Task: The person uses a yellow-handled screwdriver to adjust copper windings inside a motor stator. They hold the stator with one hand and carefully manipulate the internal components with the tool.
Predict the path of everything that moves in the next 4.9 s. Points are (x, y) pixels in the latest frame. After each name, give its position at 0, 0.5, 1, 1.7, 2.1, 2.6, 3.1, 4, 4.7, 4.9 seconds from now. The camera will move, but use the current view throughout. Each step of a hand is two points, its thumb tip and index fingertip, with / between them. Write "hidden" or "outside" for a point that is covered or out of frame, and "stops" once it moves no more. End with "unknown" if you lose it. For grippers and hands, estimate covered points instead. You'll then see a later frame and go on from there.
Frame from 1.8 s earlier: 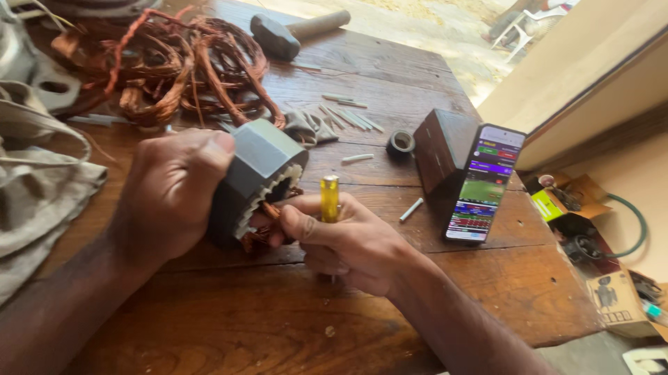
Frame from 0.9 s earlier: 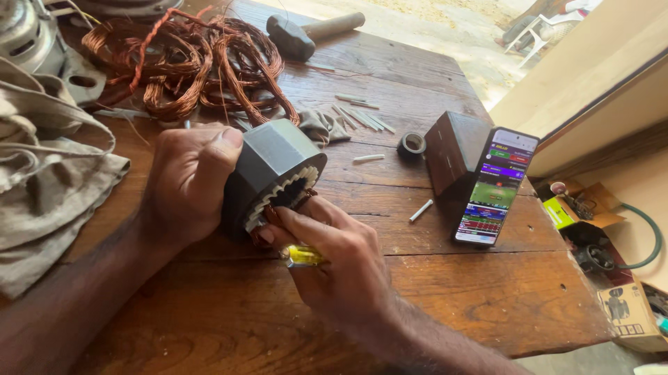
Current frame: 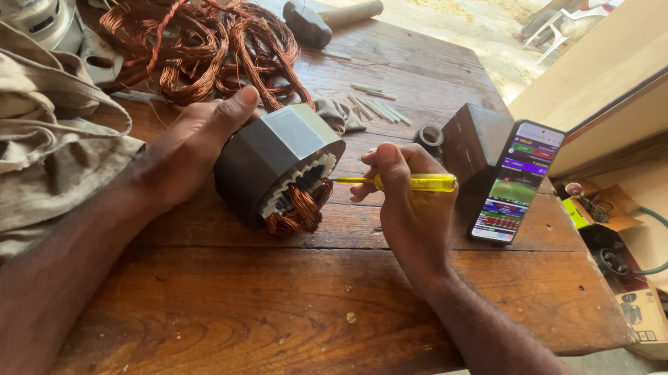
yellow-handled screwdriver: (402, 182) (383, 188) (407, 190) (338, 223) (338, 223) (327, 229) (371, 195) (350, 199) (350, 199) (347, 212)
left hand: (242, 90)/(262, 149) (233, 80)/(262, 138) (232, 88)/(246, 150) (249, 106)/(253, 138) (252, 111)/(262, 139) (251, 119)/(272, 138) (240, 93)/(262, 148) (274, 114)/(270, 171) (275, 124)/(268, 145) (271, 117)/(268, 144)
right hand: (386, 149)/(370, 162) (354, 161)/(348, 160) (413, 144)/(395, 179) (293, 224)/(305, 216) (292, 225)/(296, 201) (288, 227)/(291, 190) (335, 183)/(341, 181) (322, 202)/(319, 195) (315, 192)/(303, 193) (300, 219)/(309, 214)

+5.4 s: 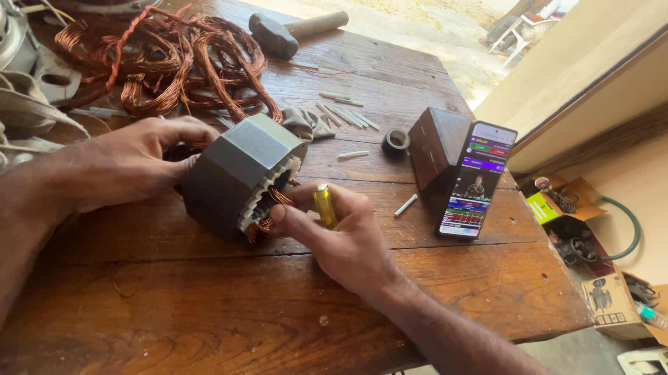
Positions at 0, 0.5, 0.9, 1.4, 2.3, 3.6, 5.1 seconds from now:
yellow-handled screwdriver: (326, 211) (296, 191) (298, 183) (304, 173) (312, 164) (329, 195) (317, 184)
left hand: (208, 170)/(219, 158) (221, 168)/(220, 151) (214, 170)/(225, 157) (212, 154)/(217, 143) (228, 172)/(242, 156) (222, 160)/(241, 157) (226, 176)/(232, 156)
right hand: (277, 220)/(280, 204) (264, 212)/(308, 95) (270, 205)/(285, 132) (276, 182)/(277, 126) (273, 179)/(273, 128) (286, 189)/(279, 197) (282, 184)/(284, 202)

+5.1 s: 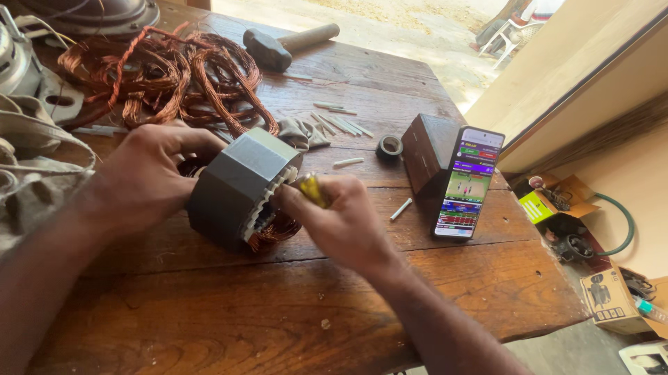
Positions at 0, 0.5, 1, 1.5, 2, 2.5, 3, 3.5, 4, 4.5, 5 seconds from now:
yellow-handled screwdriver: (313, 193) (313, 194) (312, 194) (313, 195) (311, 195) (309, 195) (310, 195) (305, 208) (309, 208) (297, 241) (354, 213)
left hand: (225, 188)/(230, 168) (226, 186)/(239, 167) (227, 184)/(239, 165) (229, 184)/(239, 164) (228, 183)/(240, 167) (225, 192)/(238, 169) (228, 189)/(243, 164) (230, 184)/(243, 160) (223, 136)/(241, 142) (215, 144)/(233, 143) (219, 148)/(233, 147)
right hand: (280, 194)/(282, 211) (275, 193)/(276, 220) (278, 194)/(278, 219) (278, 195)/(279, 221) (276, 195)/(277, 222) (276, 195)/(272, 217) (274, 195)/(265, 210) (272, 200)/(291, 225) (274, 208)/(298, 237) (266, 239)/(267, 230) (367, 179)/(329, 180)

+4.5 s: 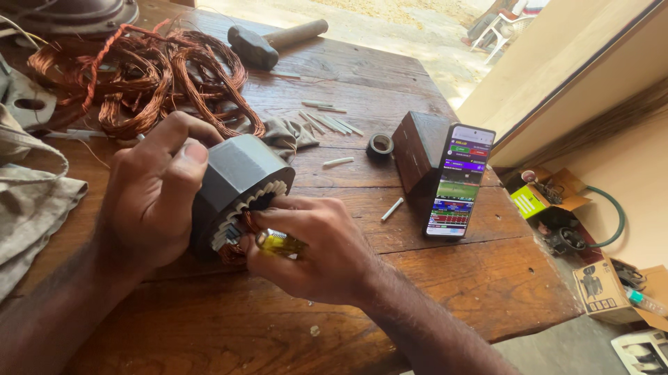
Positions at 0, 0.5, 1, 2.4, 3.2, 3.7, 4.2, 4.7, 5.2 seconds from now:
yellow-handled screwdriver: (284, 246) (341, 215) (351, 236) (340, 208) (550, 177) (523, 208) (346, 200) (332, 224) (325, 239)
left hand: (195, 147)/(215, 146) (199, 151)/(215, 150) (191, 149)/(206, 146) (209, 146)/(216, 171) (206, 146)/(214, 173) (201, 149)/(211, 176) (214, 150)/(223, 170) stops
right hand: (250, 245)/(252, 235) (354, 181)/(316, 182) (328, 219)/(306, 193) (355, 184)/(342, 176) (584, 134)/(543, 144) (555, 153)/(525, 170) (364, 165)/(344, 189) (346, 207)/(335, 202) (321, 225)/(314, 218)

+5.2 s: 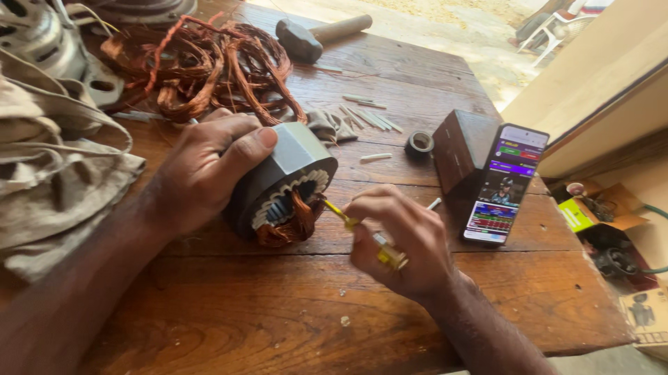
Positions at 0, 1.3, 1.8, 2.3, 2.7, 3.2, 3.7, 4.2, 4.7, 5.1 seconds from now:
yellow-handled screwdriver: (362, 232) (379, 191) (380, 210) (373, 209) (362, 212) (362, 216) (372, 207) (372, 203) (368, 211) (355, 194)
right hand: (359, 219)/(353, 210) (393, 173)/(381, 165) (396, 190)/(385, 182) (389, 193)/(379, 183) (368, 198)/(360, 190) (362, 205)/(353, 192) (384, 188)/(367, 187) (381, 179)/(364, 186) (373, 190)/(365, 181) (365, 179)/(350, 173)

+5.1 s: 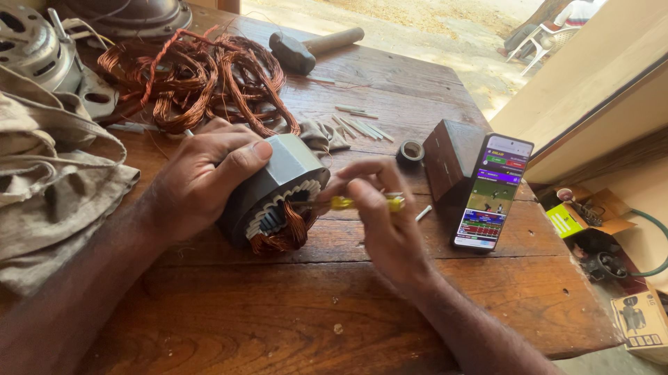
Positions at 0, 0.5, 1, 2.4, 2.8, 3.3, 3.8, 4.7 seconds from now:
yellow-handled screwdriver: (348, 203) (337, 229) (340, 215) (323, 239) (324, 236) (342, 235) (353, 234) (356, 220)
left hand: (263, 147)/(270, 170) (254, 150)/(268, 182) (251, 157)/(257, 170) (253, 154)/(260, 172) (248, 153)/(260, 175) (262, 154)/(261, 175) (251, 143)/(249, 166) (260, 146)/(254, 164)
right hand: (358, 189)/(343, 183) (308, 231)/(302, 216) (318, 227)/(306, 216) (282, 251)/(277, 223) (286, 245)/(269, 218) (302, 229)/(289, 213) (300, 238)/(298, 216) (321, 208)/(326, 197)

